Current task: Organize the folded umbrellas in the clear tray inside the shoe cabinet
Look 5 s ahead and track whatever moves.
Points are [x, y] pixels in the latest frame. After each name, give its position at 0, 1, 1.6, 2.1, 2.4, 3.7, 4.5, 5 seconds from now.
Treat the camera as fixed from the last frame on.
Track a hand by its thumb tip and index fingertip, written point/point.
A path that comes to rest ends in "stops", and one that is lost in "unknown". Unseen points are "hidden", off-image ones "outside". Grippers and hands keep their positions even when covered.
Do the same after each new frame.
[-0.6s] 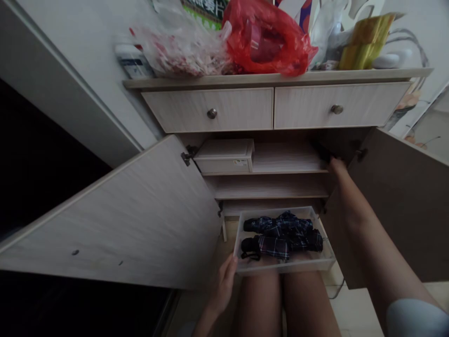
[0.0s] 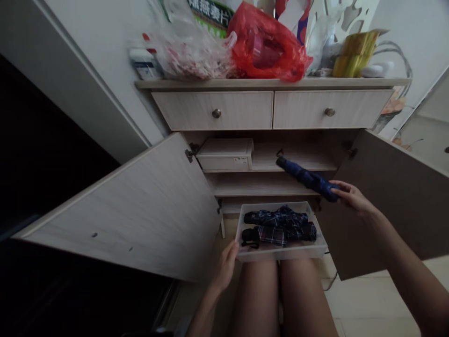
blue folded umbrella: [307, 179] [282, 245] [286, 243] [289, 243] [306, 237] hidden hidden hidden
clear plastic tray: [280, 230] [280, 232] [283, 229] [283, 229] [302, 222] hidden hidden hidden
white storage box: [225, 155] [225, 155] [230, 153] [237, 159] [241, 163] [269, 207] [268, 158] [267, 157]
left hand: [240, 241]/[247, 237] [241, 246]/[247, 240] [244, 161]/[243, 153] unknown
right hand: [329, 190]/[328, 183] [309, 217]/[299, 217] [314, 222]/[303, 217] [315, 221]/[306, 216] [338, 217]/[326, 215] unknown

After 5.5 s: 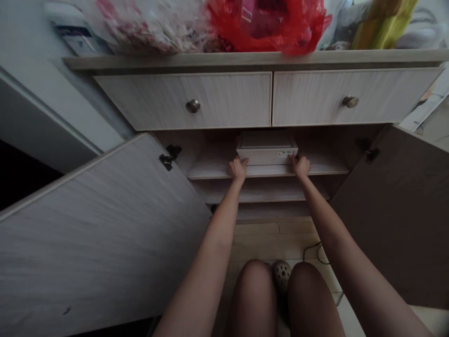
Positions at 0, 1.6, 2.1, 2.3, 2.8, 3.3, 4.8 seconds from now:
white storage box: [267, 150] [307, 196] [307, 196] hidden hidden hidden hidden
light wood cabinet door: [105, 248] [112, 249] [215, 196] [218, 188] [216, 181] [214, 184] [218, 188]
light wood cabinet door: [400, 215] hidden [331, 191] [326, 183] [323, 178] [328, 182] [327, 184]
left hand: [248, 160]/[243, 160] outside/[28, 309] [251, 204]/[250, 203] [261, 184]/[261, 183] [264, 171]/[264, 170] [255, 171]/[247, 161] [260, 182]/[261, 181]

